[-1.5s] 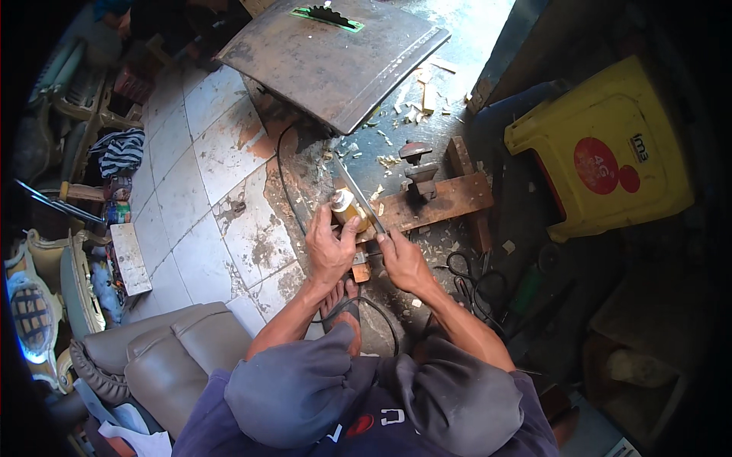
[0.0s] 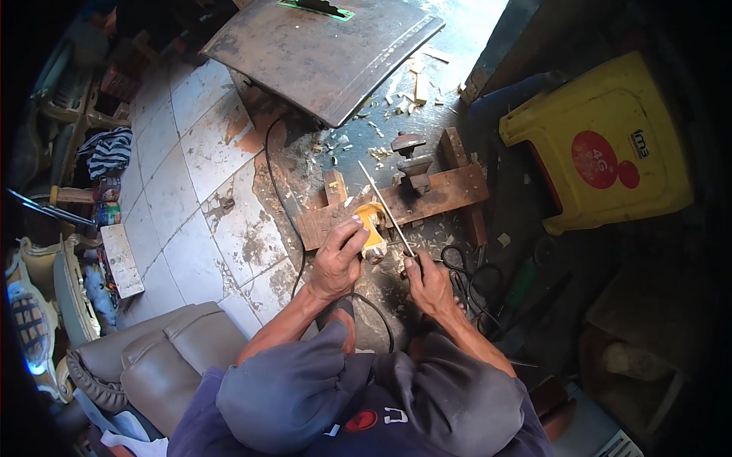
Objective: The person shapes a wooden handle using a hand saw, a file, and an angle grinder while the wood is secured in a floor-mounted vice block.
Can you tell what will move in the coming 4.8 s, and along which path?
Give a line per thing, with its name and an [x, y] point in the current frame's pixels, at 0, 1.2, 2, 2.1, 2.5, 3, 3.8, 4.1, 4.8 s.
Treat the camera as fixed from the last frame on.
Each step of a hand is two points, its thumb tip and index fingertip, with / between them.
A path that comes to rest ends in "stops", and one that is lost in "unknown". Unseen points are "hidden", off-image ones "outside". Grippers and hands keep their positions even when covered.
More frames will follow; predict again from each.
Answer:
long metal file: [387, 210] [443, 244] hidden hidden hidden hidden hidden hidden hidden
green angle grinder: [523, 286] [523, 286] [527, 273] [533, 275] [519, 284] [519, 282] [420, 274] [415, 272] [411, 270]
left hand: [350, 250]/[365, 230] [349, 259]/[366, 241] [391, 283]/[405, 276] [419, 294]/[433, 286] [491, 343]/[487, 289] [467, 326]/[480, 283] [374, 243]/[352, 207] stops
right hand: [407, 262]/[409, 250] [438, 270]/[442, 255] [519, 280]/[530, 274] [522, 285]/[531, 276] [515, 296]/[523, 267] [528, 278]/[523, 239] [421, 287]/[426, 267] [416, 286]/[421, 264] [412, 282]/[418, 265]

